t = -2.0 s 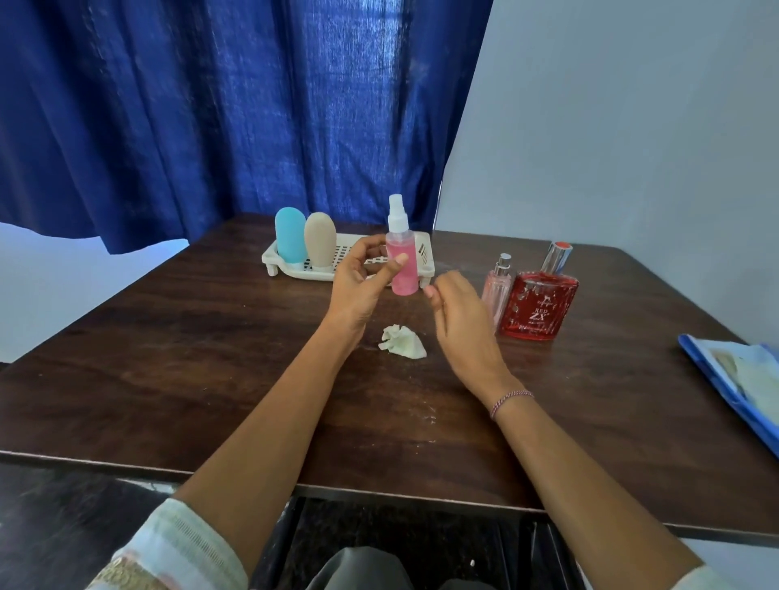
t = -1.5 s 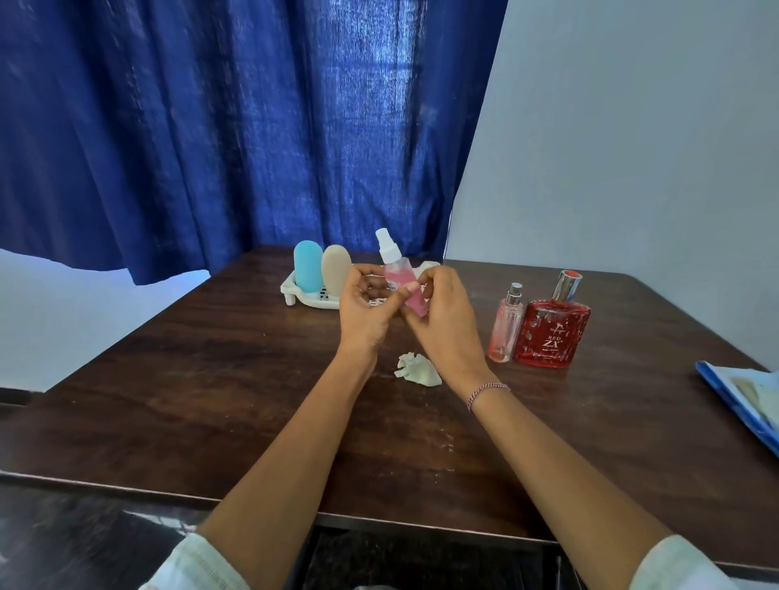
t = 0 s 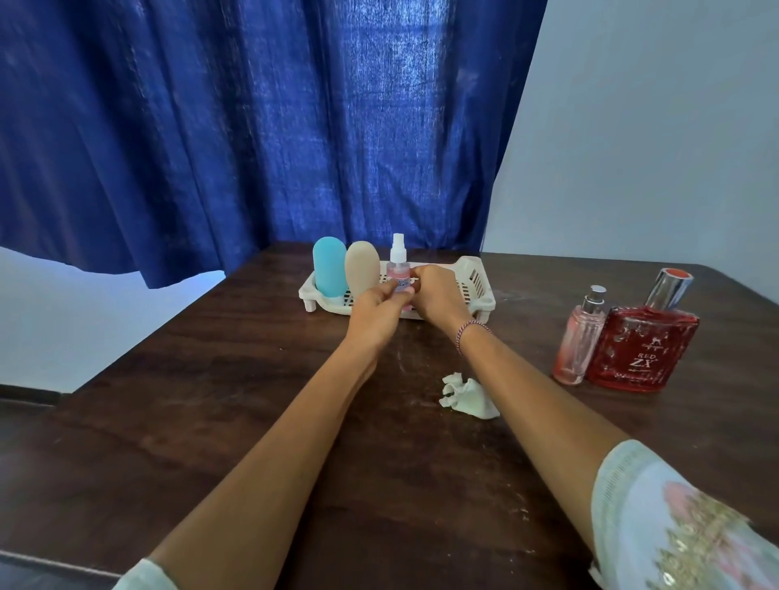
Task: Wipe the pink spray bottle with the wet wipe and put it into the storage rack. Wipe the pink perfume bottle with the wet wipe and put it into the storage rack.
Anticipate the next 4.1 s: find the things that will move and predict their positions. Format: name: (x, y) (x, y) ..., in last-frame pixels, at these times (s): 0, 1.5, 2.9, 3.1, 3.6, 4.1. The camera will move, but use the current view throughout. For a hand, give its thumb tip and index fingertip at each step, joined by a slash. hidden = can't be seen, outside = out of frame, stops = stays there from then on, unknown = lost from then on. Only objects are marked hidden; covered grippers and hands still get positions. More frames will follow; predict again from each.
crumpled white wet wipe: (470, 397) (470, 397) (470, 397) (461, 394) (525, 298) (489, 306)
slim pink perfume bottle with silver top: (579, 338) (583, 341) (480, 317) (480, 318) stops
left hand: (409, 287)/(404, 280) (575, 303)/(576, 282) (486, 281)/(489, 291) (487, 282)/(488, 282) (491, 313)/(488, 282) (472, 293)/(476, 278)
right hand: (400, 286)/(403, 288) (597, 278)/(588, 277) (465, 370)/(463, 365) (450, 403)/(437, 374) (517, 304)/(526, 285) (509, 311)/(496, 290)

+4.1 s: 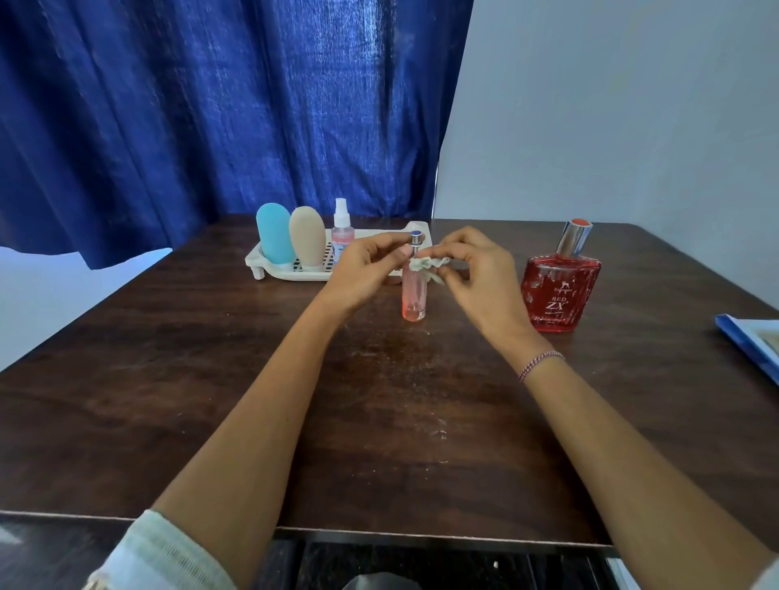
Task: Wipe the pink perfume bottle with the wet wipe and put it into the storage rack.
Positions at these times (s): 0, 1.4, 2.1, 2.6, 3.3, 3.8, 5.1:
crumpled white wet wipe: (426, 264) (397, 295) (399, 281) (396, 297) (388, 326) (395, 322) (389, 298)
slim pink perfume bottle with silver top: (415, 280) (401, 279) (400, 280) (397, 275) (390, 274) (389, 273) (402, 276)
left hand: (407, 250)/(412, 237) (404, 236)/(404, 235) (395, 230)/(395, 232) (391, 231)/(400, 224) (384, 236)/(393, 220) (381, 240)/(396, 222) (399, 245)/(415, 224)
right hand: (439, 265)/(426, 245) (412, 299)/(401, 287) (409, 291)/(406, 274) (406, 303)/(398, 284) (391, 326)/(381, 309) (402, 321)/(389, 305) (397, 303)/(389, 281)

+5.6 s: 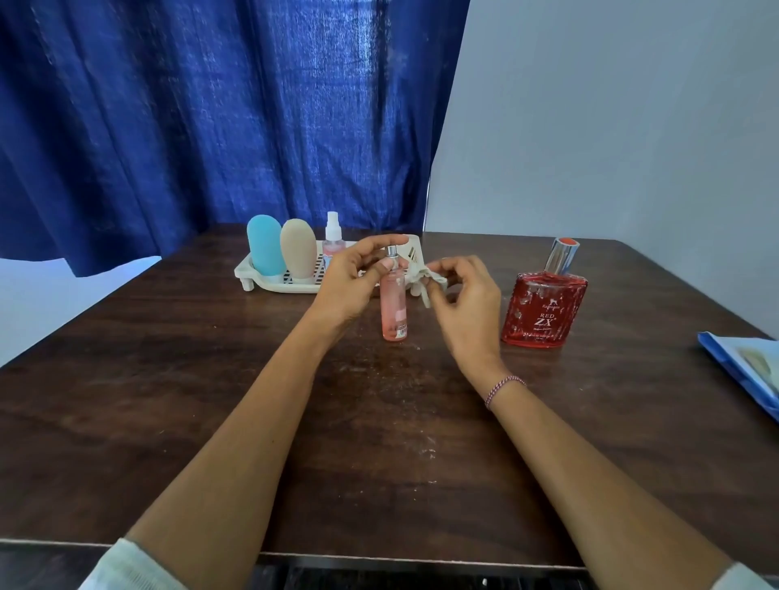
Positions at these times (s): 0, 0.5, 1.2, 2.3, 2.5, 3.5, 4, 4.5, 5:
crumpled white wet wipe: (421, 279) (410, 277) (420, 274) (401, 279) (391, 284) (392, 313) (394, 311) (390, 300) (399, 292)
slim pink perfume bottle with silver top: (393, 296) (395, 297) (397, 297) (391, 301) (396, 307) (390, 296) (386, 287) (365, 269) (365, 265)
left hand: (389, 260)/(405, 236) (393, 262)/(407, 239) (395, 264)/(412, 240) (393, 268)/(403, 254) (395, 258)/(401, 250) (390, 255)/(394, 258) (384, 244)/(382, 245) (347, 242)/(359, 246) (346, 241)/(360, 247)
right hand: (427, 281)/(429, 266) (413, 287)/(409, 269) (417, 276)/(428, 271) (401, 289)/(400, 268) (396, 292)/(394, 269) (399, 320)/(391, 305) (399, 315)/(392, 300) (392, 312)/(388, 282) (403, 296)/(394, 277)

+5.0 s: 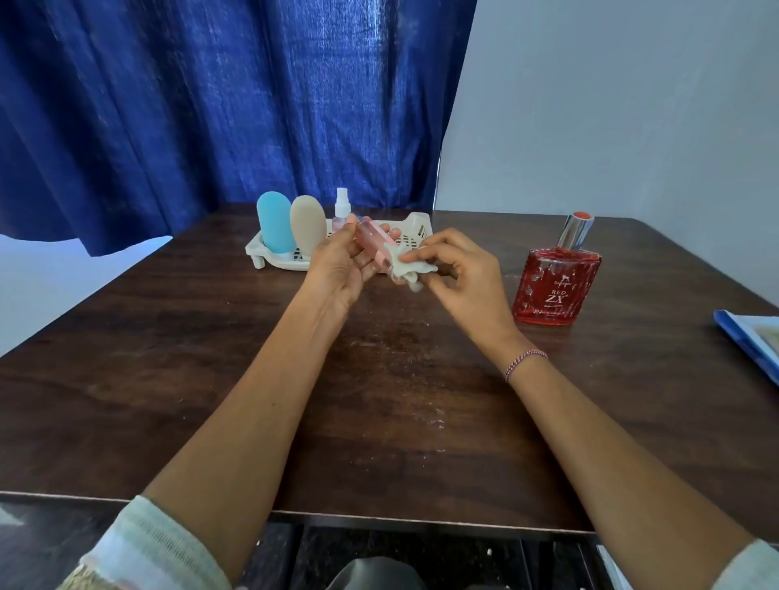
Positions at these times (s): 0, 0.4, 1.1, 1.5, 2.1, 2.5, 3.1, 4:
crumpled white wet wipe: (409, 268) (403, 272) (396, 271) (433, 238) (386, 278) (433, 240) (382, 282) (380, 278)
slim pink perfume bottle with silver top: (375, 242) (400, 239) (408, 234) (416, 259) (399, 241) (411, 261) (393, 240) (392, 236)
left hand: (356, 217)/(370, 223) (395, 221)/(406, 227) (400, 217)/(415, 230) (414, 231)/(428, 241) (398, 212)/(417, 236) (414, 230)/(429, 240) (385, 214)/(402, 205) (389, 217)/(403, 206)
right hand: (412, 272)/(404, 252) (409, 270)/(403, 254) (399, 274)/(398, 261) (435, 241)/(440, 228) (384, 279)/(386, 266) (433, 240)/(438, 229) (390, 285)/(384, 268) (384, 281)/(383, 263)

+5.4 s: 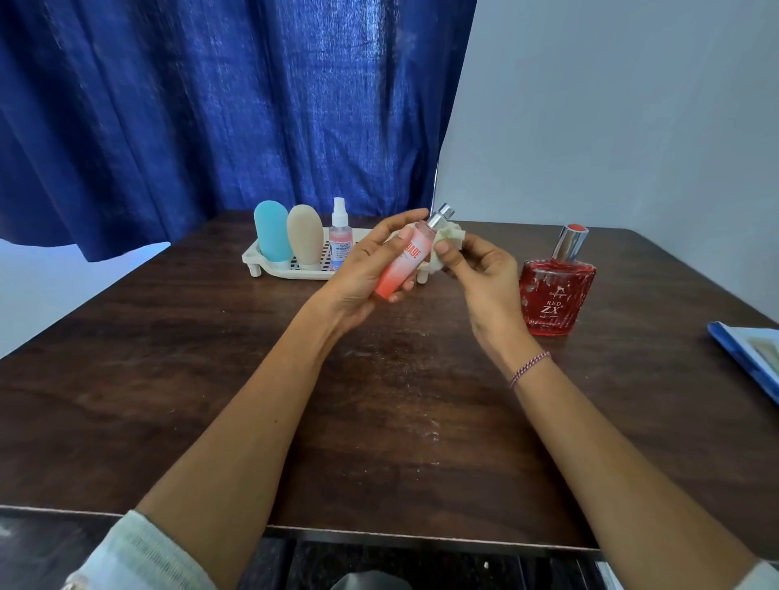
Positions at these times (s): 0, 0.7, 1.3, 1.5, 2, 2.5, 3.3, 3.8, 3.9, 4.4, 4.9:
crumpled white wet wipe: (447, 241) (442, 255) (439, 245) (442, 248) (446, 248) (435, 273) (440, 269) (446, 248) (447, 248) (455, 260) (434, 263)
slim pink perfume bottle with silver top: (411, 254) (410, 263) (408, 260) (407, 264) (404, 268) (403, 273) (408, 270) (404, 258) (406, 258) (433, 255) (419, 252)
left hand: (411, 230)/(428, 214) (433, 273)/(424, 233) (423, 268)/(417, 229) (422, 277)/(419, 245) (416, 285)/(420, 243) (413, 290)/(419, 253) (416, 287)/(420, 250) (406, 273)/(418, 238) (411, 273)/(421, 236) (431, 267)/(433, 233) (409, 233)/(415, 247)
right hand: (435, 244)/(436, 233) (439, 245)/(436, 245) (448, 244)/(445, 232) (451, 245)/(441, 243) (454, 250)/(444, 242) (428, 277)/(434, 263) (434, 260)/(432, 259) (458, 245)/(442, 247) (460, 241)/(444, 244) (456, 241)/(442, 238) (432, 252)/(432, 242)

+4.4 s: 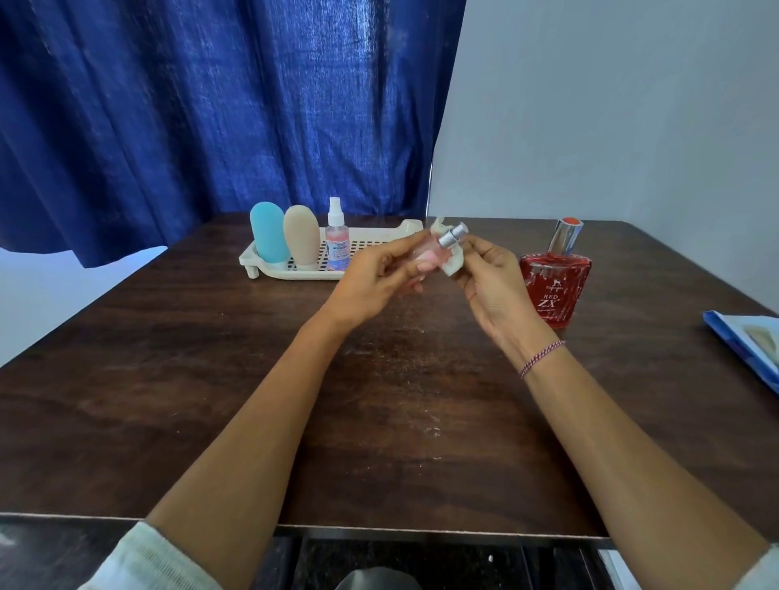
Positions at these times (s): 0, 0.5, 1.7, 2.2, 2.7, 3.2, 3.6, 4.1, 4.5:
crumpled white wet wipe: (452, 257) (431, 260) (392, 298) (403, 330) stops
slim pink perfume bottle with silver top: (430, 252) (415, 250) (377, 233) (380, 228) (388, 233) (415, 233) (427, 239) (364, 220) (362, 235)
left hand: (428, 264)/(429, 230) (405, 230)/(412, 244) (356, 209)/(397, 221) (374, 210)/(380, 217) (393, 222)/(386, 222) (425, 234)/(409, 228) (405, 240)/(407, 229) (349, 230)/(355, 216) (363, 256)/(367, 243)
right hand: (452, 238)/(438, 235) (429, 249)/(428, 239) (391, 298)/(387, 285) (382, 332)/(387, 318) (390, 278)/(407, 286) (407, 261)/(430, 244) (415, 255)/(438, 234) (359, 226)/(368, 218) (361, 243)/(373, 234)

